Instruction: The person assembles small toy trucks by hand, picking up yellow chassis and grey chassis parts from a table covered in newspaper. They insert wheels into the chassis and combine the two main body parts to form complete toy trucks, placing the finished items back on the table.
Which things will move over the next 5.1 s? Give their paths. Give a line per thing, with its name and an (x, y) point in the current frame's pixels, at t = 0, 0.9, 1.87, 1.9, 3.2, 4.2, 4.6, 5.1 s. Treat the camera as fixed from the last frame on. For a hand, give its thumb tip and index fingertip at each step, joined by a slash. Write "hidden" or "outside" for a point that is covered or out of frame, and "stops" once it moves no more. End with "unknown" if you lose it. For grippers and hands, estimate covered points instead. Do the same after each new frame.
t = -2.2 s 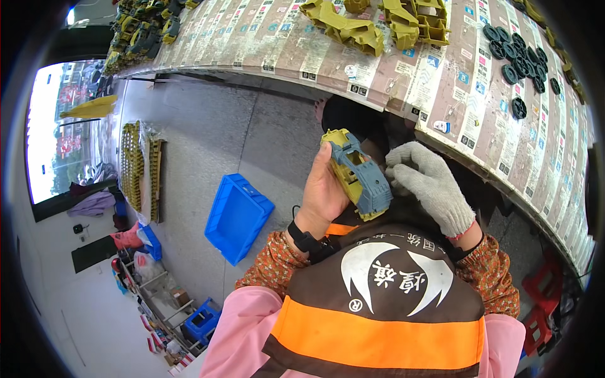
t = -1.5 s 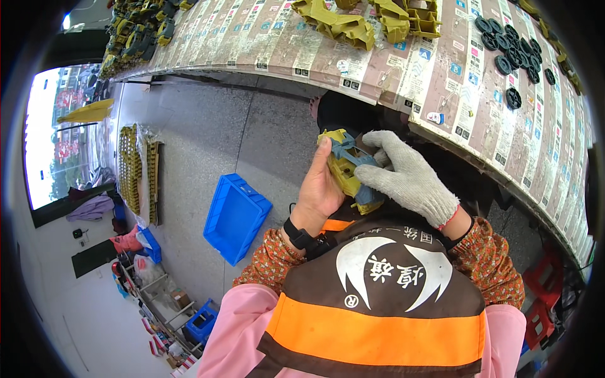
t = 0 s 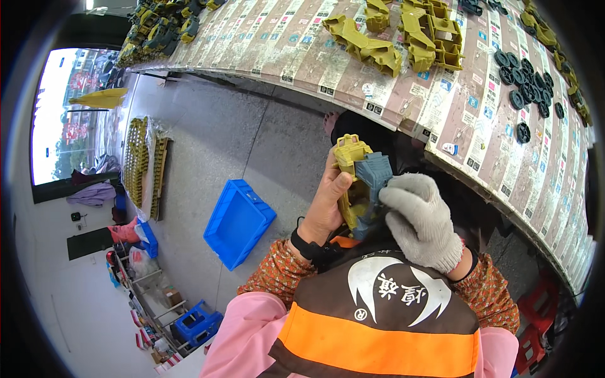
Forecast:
yellow toy truck chassis: (352, 180) (358, 185) (340, 181) (339, 181) (335, 162) (388, 44) (499, 41) (541, 88)
grey truck body part: (372, 187) (386, 184) (442, 156) (445, 151) (472, 39) outside outside outside
left hand: (344, 175)/(352, 140) (342, 190)/(348, 145) (300, 153)/(340, 149) (301, 153)/(339, 150) (292, 137)/(336, 128) (387, 13)/(395, 13) (512, 35)/(490, 20) outside
right hand: (387, 221)/(387, 195) (387, 207)/(403, 174) (439, 169)/(458, 143) (444, 162)/(461, 137) (464, 19)/(466, 14) (503, 86)/(502, 77) (525, 84)/(512, 69) (550, 99)/(541, 83)

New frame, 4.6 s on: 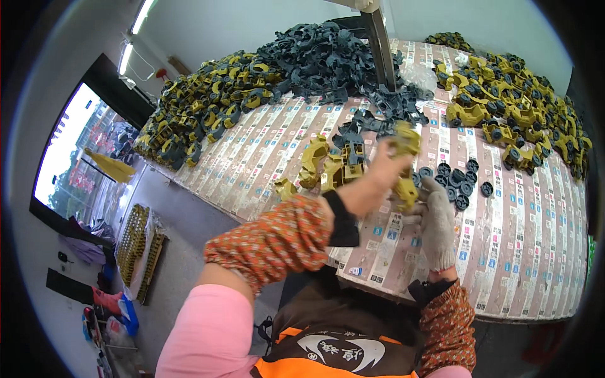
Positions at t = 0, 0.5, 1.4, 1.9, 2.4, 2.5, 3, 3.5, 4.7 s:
yellow toy truck chassis: (405, 165) (457, 183) (454, 183) (451, 183) (452, 184) (447, 183) (436, 180) (424, 189) (335, 274)
grey truck body part: (351, 142) (364, 134) (369, 131) (370, 114) (349, 93) (338, 100) hidden hidden hidden
left hand: (412, 155)/(401, 146) (378, 126)/(375, 117) (364, 151)/(355, 106) (362, 135)/(354, 114) (351, 98)/(328, 85) (342, 97)/(323, 94) (331, 110)/(324, 106) (363, 200)/(368, 183) (337, 277)/(338, 247)
right hand: (426, 195)/(421, 184) (465, 190)/(459, 177) (459, 191)/(454, 177) (455, 192)/(450, 180) (455, 189)/(449, 179) (452, 190)/(446, 179) (437, 194)/(439, 176) (426, 204)/(424, 185) (430, 239)/(437, 221)

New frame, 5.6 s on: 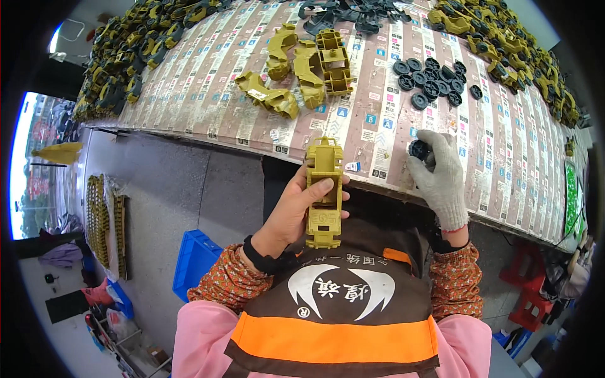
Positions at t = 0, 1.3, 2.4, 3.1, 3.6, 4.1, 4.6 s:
yellow toy truck chassis: (324, 192) (333, 197) (347, 201) (317, 182) (307, 172) (303, 168) (299, 179)
dark grey toy wheel: (419, 149) (360, 168) (376, 174) (326, 147) (308, 134) (304, 133) (310, 143)
dark grey toy wheel: (420, 100) (420, 100) (420, 100) (424, 107) (356, 184) (344, 193) (341, 198)
left hand: (328, 180)/(333, 164) (341, 185)/(332, 158) (361, 192)/(352, 159) (304, 155)/(322, 156) (303, 151)/(306, 144) (308, 156)/(292, 140) (322, 183)/(277, 148)
right hand: (416, 159)/(422, 135) (361, 178)/(361, 160) (388, 164)/(385, 160) (424, 116)/(425, 106) (365, 191)/(355, 171) (351, 203)/(343, 181) (351, 222)/(345, 179)

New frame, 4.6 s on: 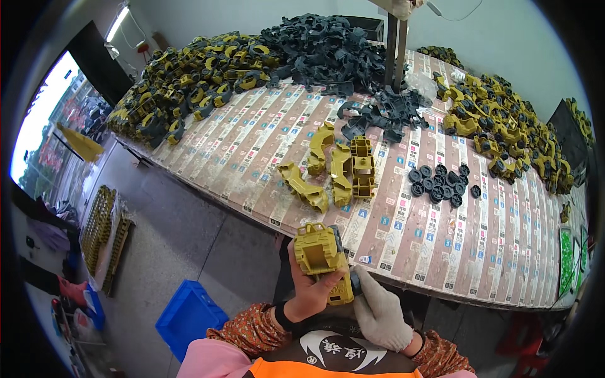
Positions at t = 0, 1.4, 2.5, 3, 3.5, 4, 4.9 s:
yellow toy truck chassis: (324, 263) (380, 247) (334, 256) (355, 279) (357, 282) (341, 271) (327, 257)
dark grey toy wheel: (337, 236) hidden hidden hidden hidden hidden (320, 287)
dark grey toy wheel: (354, 282) (351, 246) hidden (347, 251) (350, 256) (333, 238) (304, 228)
dark grey toy wheel: hidden hidden hidden (386, 247) (380, 261) (359, 241) (332, 222)
dark grey toy wheel: hidden hidden hidden (428, 198) (428, 198) (430, 195) (352, 272)
left hand: (342, 269)/(310, 236) (349, 265)/(354, 219) (335, 237)/(346, 234) (357, 260)/(359, 236) (367, 279)/(357, 241) (353, 257)/(348, 237) (328, 238)/(328, 230)
right hand: (359, 301)/(359, 267) (401, 256)/(401, 246) (431, 200)/(432, 195) (387, 254)/(388, 239) (381, 272)/(382, 254) (430, 202)/(429, 193) (356, 284)/(357, 264)

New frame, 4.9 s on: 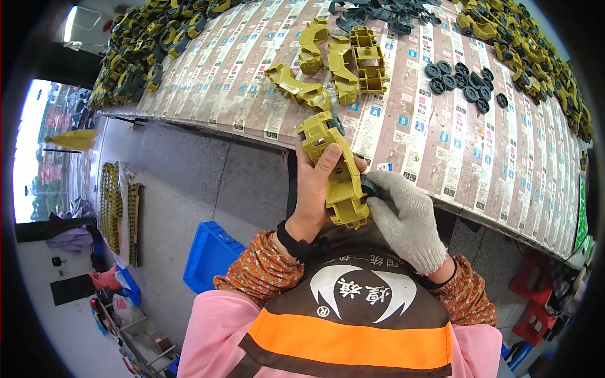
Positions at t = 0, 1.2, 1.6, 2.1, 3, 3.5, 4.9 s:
yellow toy truck chassis: (336, 170) (285, 158) (261, 194) (251, 219) (283, 252) (275, 247) (259, 207)
grey truck body part: hidden hidden (361, 8) outside (305, 222) (294, 218) (312, 170)
dark grey toy wheel: (332, 210) hidden hidden hidden hidden hidden (262, 230)
dark grey toy wheel: (302, 136) (248, 134) (229, 171) hidden hidden hidden hidden
dark grey toy wheel: (337, 125) (273, 114) (252, 159) (240, 186) hidden hidden hidden
dark grey toy wheel: (370, 188) (294, 170) (269, 198) (262, 227) hidden hidden hidden
left hand: (334, 144)/(334, 136) (264, 137)/(276, 130) (249, 182)/(253, 166) (236, 210)/(253, 195) (272, 253)/(292, 225) (271, 246)/(282, 224) (232, 204)/(252, 184)
right hand: (375, 202)/(375, 176) (364, 48)/(358, 44) (351, 28)/(361, 26) outside (299, 192)/(300, 198) (288, 188)/(286, 189) (323, 166)/(312, 163)

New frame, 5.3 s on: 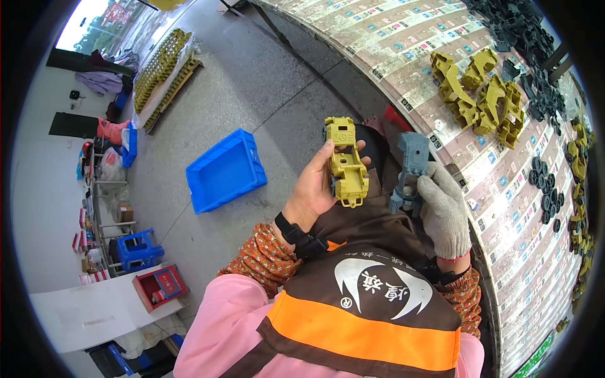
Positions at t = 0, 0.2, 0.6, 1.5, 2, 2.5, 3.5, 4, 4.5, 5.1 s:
yellow toy truck chassis: (345, 162) (348, 165) (351, 168) (348, 168) (350, 170) (353, 170) (368, 183) (360, 187) (359, 196) (354, 179)
grey truck body part: (409, 173) (395, 183) (376, 198) (375, 202) (376, 198) (377, 196) (407, 173) (399, 176) (386, 199) (379, 200)
dark grey toy wheel: (326, 133) (327, 132) (324, 146) (318, 153) (320, 154) (324, 154) (351, 153) (345, 153) (355, 167) (326, 153)
left hand: (325, 141)/(350, 135) (329, 145)/(354, 136) (320, 155)/(353, 139) (309, 170)/(357, 145) (313, 170)/(359, 147) (318, 171)/(360, 148) (380, 190)/(370, 148) (370, 196)/(368, 153) (366, 211)/(370, 164) (318, 154)/(359, 145)
right hand: (422, 178)/(411, 170) (410, 185)/(399, 174) (395, 205)/(382, 191) (396, 215)/(386, 194) (396, 210)/(387, 190) (396, 208)/(388, 189) (406, 189)/(408, 177) (399, 193)/(401, 194) (403, 200)/(404, 186) (399, 210)/(391, 210)

